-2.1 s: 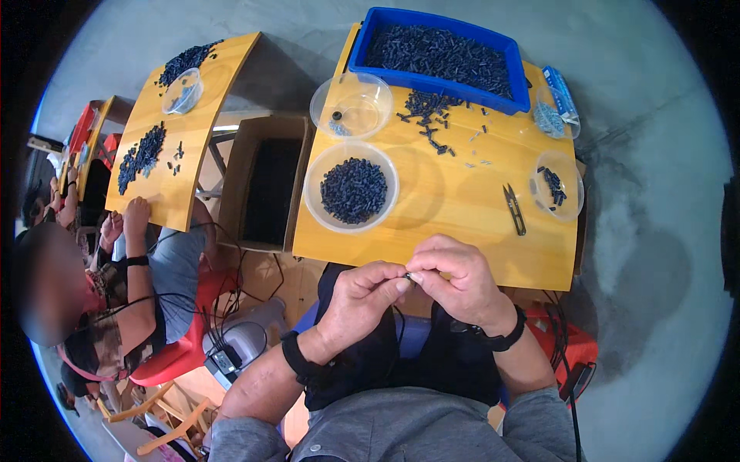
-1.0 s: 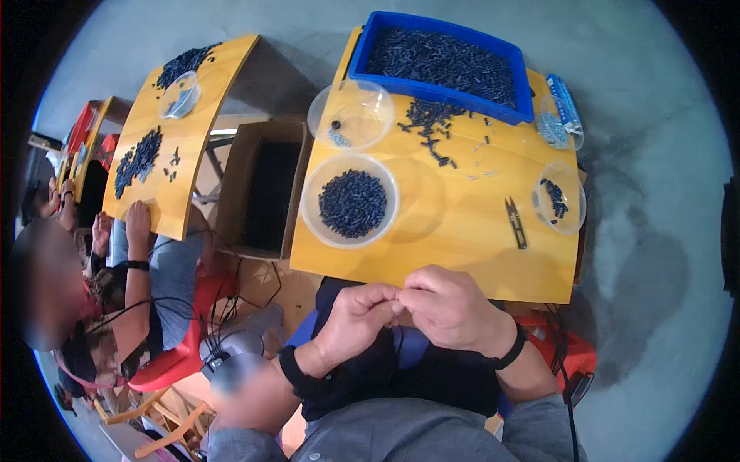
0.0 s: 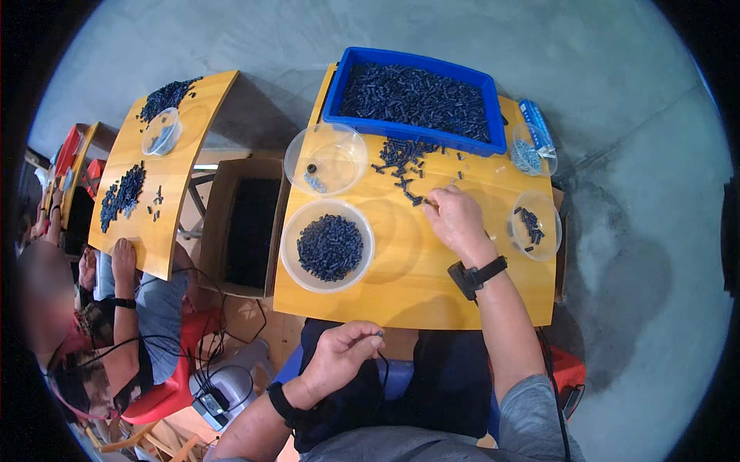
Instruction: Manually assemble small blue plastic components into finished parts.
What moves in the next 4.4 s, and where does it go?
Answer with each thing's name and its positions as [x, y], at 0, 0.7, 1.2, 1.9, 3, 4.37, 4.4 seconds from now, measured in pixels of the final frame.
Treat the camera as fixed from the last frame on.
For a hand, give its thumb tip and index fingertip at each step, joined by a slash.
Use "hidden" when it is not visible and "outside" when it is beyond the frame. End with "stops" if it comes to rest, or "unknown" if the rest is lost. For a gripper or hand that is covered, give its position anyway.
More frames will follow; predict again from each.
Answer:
small dark blue plastic cap: [427, 202] [435, 230] [390, 336] [381, 335] [375, 329] hidden hidden
right hand: [432, 208]/[436, 206] [438, 232]/[435, 227] [399, 330]/[395, 322] [392, 327]/[386, 321] [408, 307]/[390, 324] [369, 329]/[362, 353] [367, 330]/[361, 353]

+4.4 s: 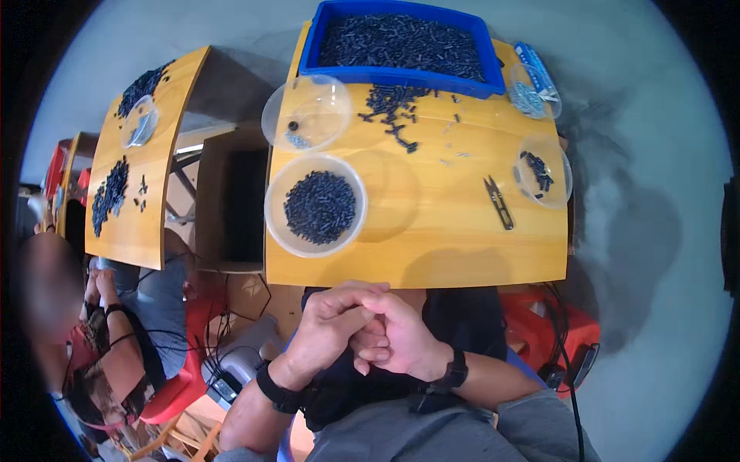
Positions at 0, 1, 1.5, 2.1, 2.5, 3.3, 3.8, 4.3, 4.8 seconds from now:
small dark blue plastic sleeve: [413, 147] [413, 147] [413, 147] [427, 140] [423, 186] [355, 283] [372, 296] [374, 302] [371, 295]
left hand: [367, 308]/[382, 302] [370, 299]/[371, 287] [366, 300]/[366, 289] [366, 300]/[366, 289] [360, 289]/[360, 272] [358, 290]/[364, 274] [371, 302]/[379, 292] [376, 310]/[383, 299] [371, 302]/[376, 293]
right hand: [369, 294]/[364, 321] [523, 170]/[533, 174] [433, 152]/[420, 145] [432, 145]/[432, 141] [428, 191]/[422, 190] [363, 285]/[360, 286] [459, 177]/[458, 174] [445, 165]/[446, 164] [456, 166]/[452, 168]

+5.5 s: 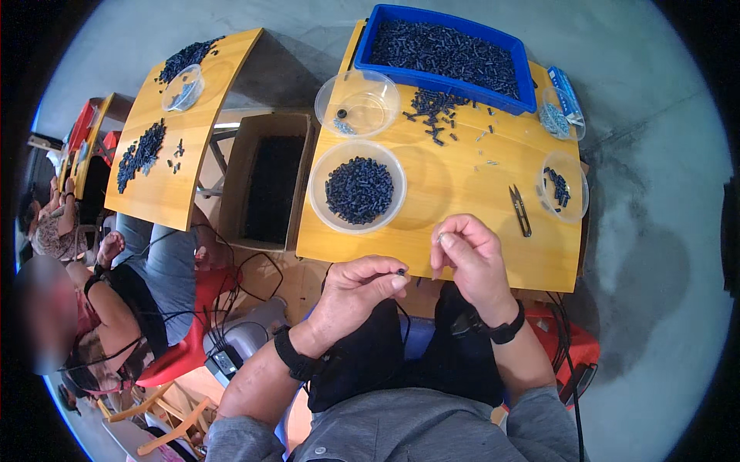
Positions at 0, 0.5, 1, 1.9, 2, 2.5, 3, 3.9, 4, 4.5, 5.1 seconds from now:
tiny light blue pin: [441, 234] [405, 267] [402, 268] [410, 267] [406, 270] [401, 269] [403, 269] [397, 270] [398, 271] [400, 276] [398, 278]
right hand: [448, 234]/[442, 236] [409, 270]/[407, 266] [407, 267]/[407, 267] [419, 264]/[414, 266] [414, 269]/[410, 270] [408, 267]/[408, 267] [410, 266]/[406, 267] [403, 269]/[404, 269] [403, 270]/[402, 268] [409, 276]/[407, 273] [412, 288]/[403, 281]

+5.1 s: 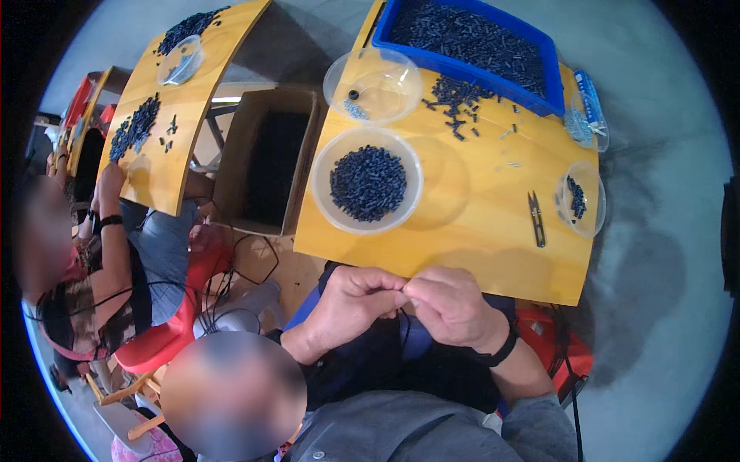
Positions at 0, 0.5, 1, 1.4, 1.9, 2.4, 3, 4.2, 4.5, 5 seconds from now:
small dark blue plastic cap: [475, 132] [475, 132] [474, 132] [475, 138] [484, 166] [457, 234] [430, 282] [408, 295] stops
left hand: [405, 298]/[410, 293] [398, 295]/[403, 289] [398, 298]/[402, 289] [393, 293]/[398, 285] [391, 289]/[394, 283] [401, 293]/[407, 283] [407, 301]/[414, 291] stops
right hand: [421, 299]/[412, 293] [467, 191]/[464, 187] [479, 137]/[481, 135] [471, 143]/[470, 145] [485, 175]/[483, 159] [465, 231]/[456, 219] [439, 279]/[430, 269] [418, 290]/[411, 282] [417, 291]/[408, 283] [412, 299]/[404, 288]

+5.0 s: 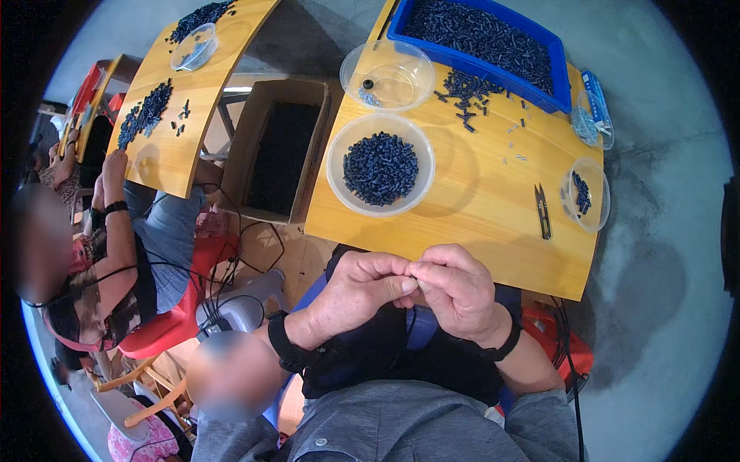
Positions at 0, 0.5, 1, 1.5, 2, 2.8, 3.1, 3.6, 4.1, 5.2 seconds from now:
small dark blue plastic sleeve: [417, 272] [420, 272] hidden hidden hidden [405, 272] [488, 233] [583, 181] hidden hidden
small dark blue plastic cap: [420, 269] [423, 268] hidden hidden hidden [408, 270] [490, 230] [582, 178] hidden hidden
small dark blue plastic sleeve: [469, 128] [469, 128] [469, 128] [469, 128] [469, 128] [469, 128] [469, 128] [469, 128] [469, 128] [441, 237]
left hand: [413, 282]/[423, 278] [415, 281]/[423, 272] [415, 300]/[433, 287] [412, 303]/[430, 287] [406, 297]/[422, 289] [402, 278]/[411, 279] [402, 275]/[408, 284] [397, 288]/[404, 268] [384, 274]/[392, 259] [398, 272]/[404, 263]
right hand: [423, 280]/[416, 268] [447, 245]/[415, 283] [415, 264]/[404, 307] [405, 271]/[421, 314] [399, 273]/[411, 307] [421, 246]/[410, 301] [413, 253]/[407, 298] [587, 188]/[582, 203] [530, 163]/[531, 161] [448, 232]/[444, 234]

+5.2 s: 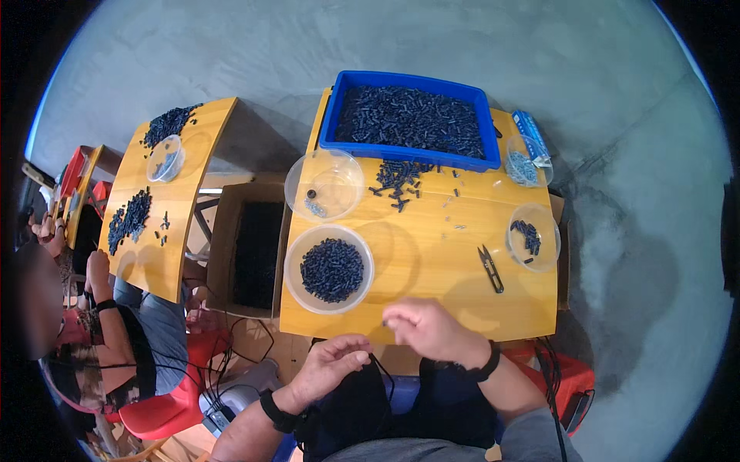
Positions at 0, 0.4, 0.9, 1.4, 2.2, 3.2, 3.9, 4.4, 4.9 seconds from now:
small dark blue plastic sleeve: [386, 322] hidden hidden hidden [361, 350] hidden hidden [366, 356] [367, 356]
tiny light blue pin: hidden hidden hidden hidden [395, 326] [364, 356] [367, 356] stops
left hand: [362, 354]/[368, 345] [363, 366]/[368, 362] [362, 368]/[366, 362] [360, 361]/[363, 357] [360, 355]/[362, 347] [365, 362]/[370, 357] [367, 368]/[373, 364] [365, 364]/[369, 358] [365, 363]/[369, 357]
right hand: [396, 315]/[393, 317] [371, 368]/[368, 364] [451, 252]/[456, 250] [443, 234]/[447, 232] [403, 323]/[396, 322] [374, 355]/[367, 351] [375, 369]/[372, 367] [410, 214]/[417, 215] [405, 210]/[407, 207]

